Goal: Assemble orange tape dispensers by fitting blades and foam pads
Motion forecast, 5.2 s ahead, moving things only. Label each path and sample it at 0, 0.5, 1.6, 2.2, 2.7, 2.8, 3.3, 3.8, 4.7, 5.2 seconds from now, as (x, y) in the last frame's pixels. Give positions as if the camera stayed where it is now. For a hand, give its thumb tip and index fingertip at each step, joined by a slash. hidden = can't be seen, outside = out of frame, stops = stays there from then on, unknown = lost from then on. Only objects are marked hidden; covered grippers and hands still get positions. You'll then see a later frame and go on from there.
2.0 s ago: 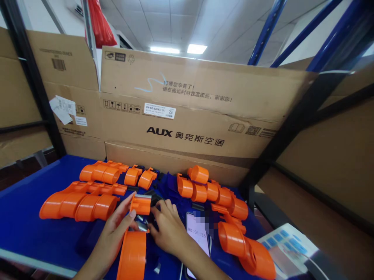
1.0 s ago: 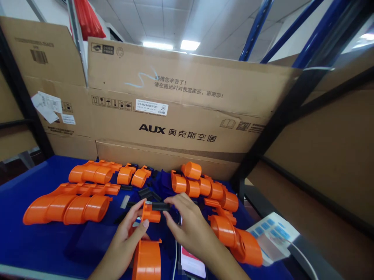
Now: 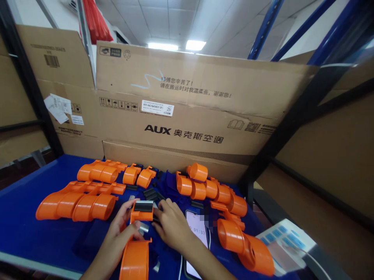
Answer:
orange tape dispenser body: (137, 249) (142, 252) (157, 253) (159, 256) (165, 258) (161, 258) (164, 248) (169, 240) (175, 246) (174, 245)
black foam pad: (144, 208) (149, 210) (161, 210) hidden hidden hidden hidden hidden hidden hidden
small blue plastic cap: hidden (170, 208) (171, 221) (166, 214) (159, 220) (155, 219) (147, 215) (144, 217) (151, 221) (149, 221)
blue plastic side cover: hidden hidden hidden hidden hidden hidden (171, 185) (170, 185) (177, 220) (173, 224)
left hand: (143, 216)/(138, 198) (149, 213)/(144, 202) (161, 215)/(157, 200) (165, 218)/(162, 201) (158, 221)/(162, 209) (153, 217)/(157, 206) (146, 210)/(154, 203) (143, 211)/(150, 205) (150, 217)/(149, 201) (153, 219)/(151, 201)
right hand: (155, 221)/(152, 213) (170, 207)/(166, 214) (173, 223)/(176, 233) (176, 210)/(173, 209) (161, 219)/(167, 214) (163, 203)/(164, 201) (169, 192)/(171, 185) (169, 182)/(170, 184) (185, 229)/(174, 207) (177, 234)/(171, 209)

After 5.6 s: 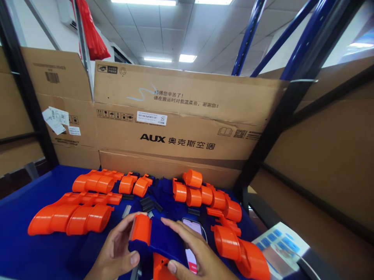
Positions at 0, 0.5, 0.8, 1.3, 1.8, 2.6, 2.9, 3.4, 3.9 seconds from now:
orange tape dispenser body: (161, 253) (152, 232) (161, 245) (110, 215) (104, 214) (104, 218) stops
orange tape dispenser body: (98, 217) (98, 217) (98, 217) hidden hidden hidden (138, 256) (117, 269) (104, 273)
small blue plastic cap: (139, 248) (157, 220) (167, 205) hidden hidden hidden hidden hidden hidden
blue plastic side cover: (167, 240) (156, 254) (175, 225) hidden hidden hidden hidden hidden hidden
left hand: (137, 250)/(139, 214) (145, 239)/(140, 229) outside/(149, 229) (109, 225)/(120, 197) (103, 226)/(115, 197) unknown
right hand: (172, 266)/(168, 222) (172, 257)/(158, 235) (177, 239)/(171, 216) (164, 223)/(153, 227) (165, 224)/(153, 231) (171, 221)/(160, 226) (161, 206)/(156, 215) (150, 213)/(146, 234) (145, 228)/(143, 232)

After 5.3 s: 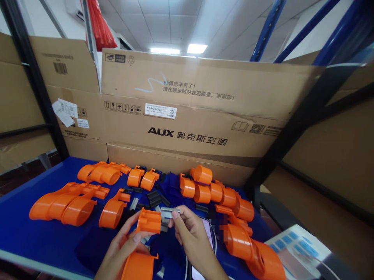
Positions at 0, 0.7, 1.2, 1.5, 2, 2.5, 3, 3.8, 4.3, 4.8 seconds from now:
orange tape dispenser body: (140, 257) (134, 259) (151, 261) (153, 268) (118, 258) (116, 256) (144, 258) (133, 266) (140, 266) (143, 273)
black foam pad: hidden hidden hidden hidden (155, 199) (152, 196) (154, 213) (139, 215) (146, 223) (149, 227)
serrated metal blade: (169, 212) (170, 213) (173, 213) (162, 216) (133, 201) (130, 200) (146, 206) (141, 209) (147, 215) (151, 218)
small blue plastic cap: hidden hidden hidden hidden hidden hidden hidden hidden (170, 227) (162, 236)
left hand: (139, 227)/(142, 209) (137, 222)/(147, 219) (151, 230)/(153, 214) (153, 234)/(151, 211) (122, 217)/(120, 203) (119, 216)/(118, 201) (144, 224)/(141, 205) (138, 229)/(135, 209) (147, 225)/(142, 213) (152, 229)/(148, 216)
right hand: (174, 209)/(171, 221) (175, 213)/(174, 229) (179, 221)/(172, 216) (176, 237)/(167, 205) (168, 248)/(158, 236) (159, 206)/(155, 201) (160, 219)/(157, 208) (166, 241)/(156, 231) (169, 221)/(173, 228) (165, 239)/(167, 248)

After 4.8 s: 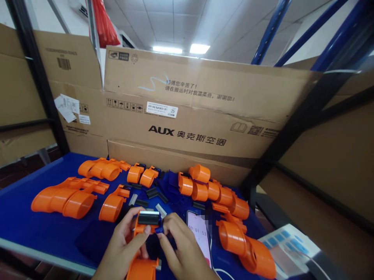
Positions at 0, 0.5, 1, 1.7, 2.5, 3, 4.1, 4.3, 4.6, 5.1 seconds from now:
orange tape dispenser body: (142, 263) (145, 264) (147, 260) (141, 253) (167, 253) (171, 257) (156, 224) (167, 233) (149, 202) (167, 173)
small blue plastic cap: (160, 229) (162, 227) (149, 231) (134, 222) (145, 224) (145, 226) (168, 194) (171, 190) hidden hidden
blue plastic side cover: hidden hidden hidden hidden (169, 215) (169, 227) (162, 242) (180, 212) hidden hidden
left hand: (151, 223)/(147, 210) (156, 228)/(149, 205) (147, 229)/(153, 215) (132, 217)/(146, 214) (145, 221)/(152, 210) (147, 223)/(148, 208) (150, 225)/(142, 203) (152, 241)/(148, 210) (148, 212)/(154, 182) (172, 179)/(177, 168)
right hand: (163, 232)/(165, 240) (170, 223)/(164, 216) (158, 220)/(159, 223) unknown

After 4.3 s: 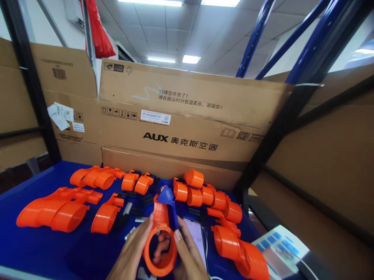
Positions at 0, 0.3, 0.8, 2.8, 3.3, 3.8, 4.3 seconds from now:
orange tape dispenser body: (161, 241) (143, 209) (162, 180) (167, 188) stops
orange tape dispenser body: (70, 215) (70, 215) (70, 215) hidden (130, 239) (111, 261) (111, 264)
left hand: (145, 250)/(142, 218) (143, 220)/(148, 189) (166, 185)/(171, 174) unknown
right hand: (174, 234)/(169, 212) (164, 199)/(157, 199) (150, 206)/(151, 197) (169, 210)/(163, 202) (154, 196)/(149, 201) (149, 225)/(148, 234) (146, 245)/(140, 242)

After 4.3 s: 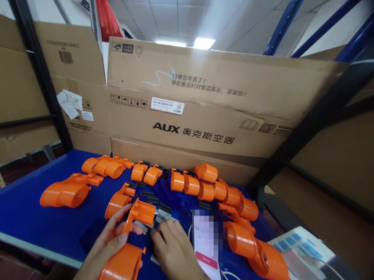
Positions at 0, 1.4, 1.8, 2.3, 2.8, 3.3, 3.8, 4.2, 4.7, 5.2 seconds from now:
orange tape dispenser body: (125, 255) (138, 258) (139, 256) (139, 255) (139, 253) (140, 254) (150, 252) (126, 250) stops
serrated metal blade: (160, 220) (161, 213) (169, 212) (173, 211) (174, 212) (173, 215) (158, 206) (138, 195) (141, 197) (140, 199)
left hand: (127, 226)/(129, 201) (138, 232)/(147, 216) (138, 227)/(150, 215) (137, 229)/(146, 212) (137, 228)/(144, 211) (138, 233)/(147, 216) (148, 235)/(148, 210) (125, 217)/(121, 196) (126, 218)/(126, 198) (129, 220)/(127, 200)
right hand: (157, 235)/(151, 232) (181, 229)/(166, 219) (170, 217)/(168, 207) (178, 211)/(175, 216) (178, 214)/(177, 219) (177, 215)/(175, 227) (168, 214)/(167, 198) (161, 238)/(160, 228) (155, 220)/(154, 222) (154, 208)/(151, 207)

